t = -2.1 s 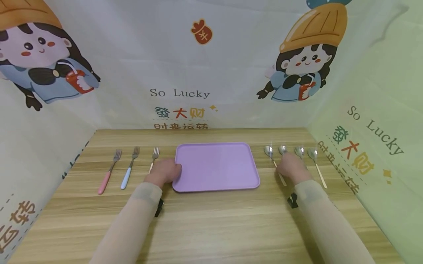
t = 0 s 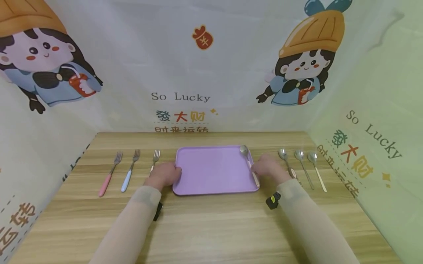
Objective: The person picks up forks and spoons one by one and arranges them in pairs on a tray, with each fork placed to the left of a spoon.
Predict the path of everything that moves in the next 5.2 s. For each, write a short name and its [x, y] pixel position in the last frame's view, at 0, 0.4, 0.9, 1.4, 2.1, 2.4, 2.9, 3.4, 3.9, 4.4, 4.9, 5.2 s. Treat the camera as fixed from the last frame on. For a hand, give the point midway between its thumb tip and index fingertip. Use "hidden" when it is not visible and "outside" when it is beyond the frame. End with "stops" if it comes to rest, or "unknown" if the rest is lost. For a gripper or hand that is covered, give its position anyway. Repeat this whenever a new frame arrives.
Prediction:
right hand: [248, 168] [244, 171] [244, 172] [245, 172] [245, 172] [248, 167] [266, 160] [276, 160] [281, 171] stops

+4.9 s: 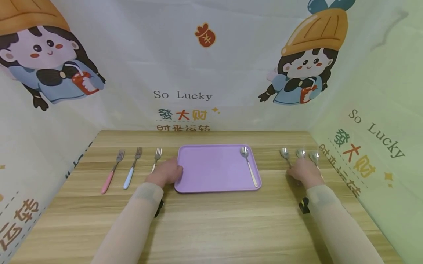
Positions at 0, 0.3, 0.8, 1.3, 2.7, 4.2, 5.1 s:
spoon with brown bear handle: [291, 166] [291, 166] [291, 166] [291, 166] [248, 161] [239, 167] [239, 167]
right hand: [282, 172] [281, 172] [281, 172] [282, 171] [243, 166] [233, 171] [244, 164]

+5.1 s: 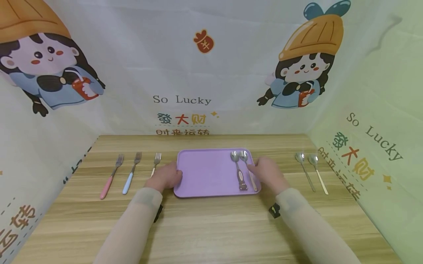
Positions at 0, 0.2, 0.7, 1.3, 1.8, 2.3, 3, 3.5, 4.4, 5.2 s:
right hand: [244, 168] [254, 167] [279, 168] [294, 169] [295, 174] [296, 176] [296, 174] [296, 174] [295, 174] [292, 175]

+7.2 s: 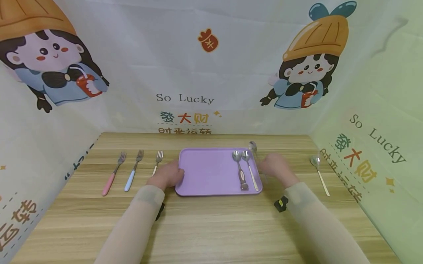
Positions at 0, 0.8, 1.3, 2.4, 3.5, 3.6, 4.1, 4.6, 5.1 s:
steel spoon with gray handle: [258, 161] [237, 167] [233, 170] [230, 171] stops
right hand: [253, 165] [233, 170] [229, 172] [226, 174] [255, 164] [263, 164] [297, 170] [306, 180] [305, 179]

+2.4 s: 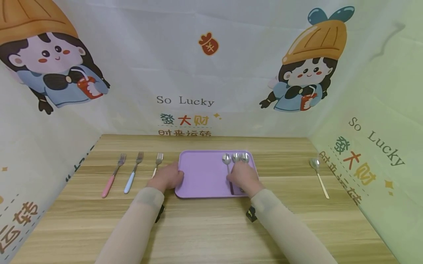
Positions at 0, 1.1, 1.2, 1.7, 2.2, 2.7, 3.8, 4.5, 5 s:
right hand: [226, 176] [255, 166] [262, 167] [297, 172] [305, 182] stops

